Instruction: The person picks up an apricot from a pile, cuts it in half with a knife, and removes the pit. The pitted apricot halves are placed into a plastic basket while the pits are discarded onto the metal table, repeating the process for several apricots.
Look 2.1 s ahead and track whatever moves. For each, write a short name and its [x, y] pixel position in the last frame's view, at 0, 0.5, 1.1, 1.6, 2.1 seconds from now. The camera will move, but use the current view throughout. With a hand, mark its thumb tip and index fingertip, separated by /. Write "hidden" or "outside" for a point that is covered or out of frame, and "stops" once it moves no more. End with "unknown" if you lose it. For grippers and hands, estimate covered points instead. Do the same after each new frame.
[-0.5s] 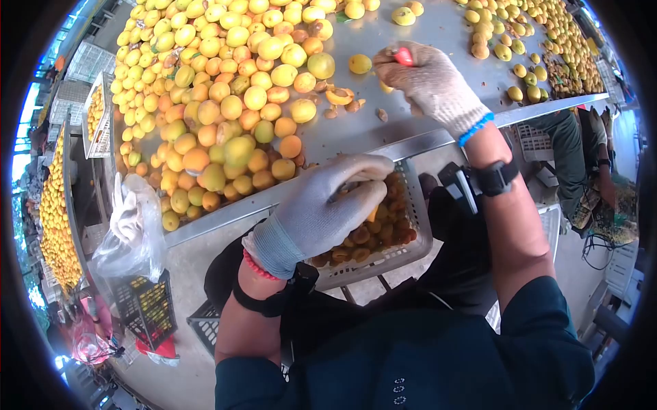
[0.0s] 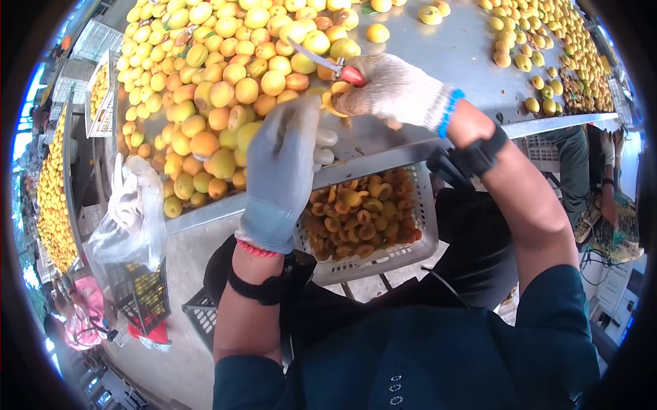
small knife with red handle: [341, 71] [386, 106] [424, 135] [394, 115] [434, 78]
cut yellow-orange apricot: [335, 100] [350, 149] [378, 147] [380, 125] [379, 153]
left hand: [309, 105]/[320, 106] [344, 112]/[353, 78] [386, 126]/[388, 123] [351, 85]/[383, 126] [374, 139]/[383, 139]
right hand: [342, 106]/[346, 101] [364, 133]/[359, 151] [518, 24]/[493, 75] [443, 26]/[435, 61] [467, 17]/[463, 35]

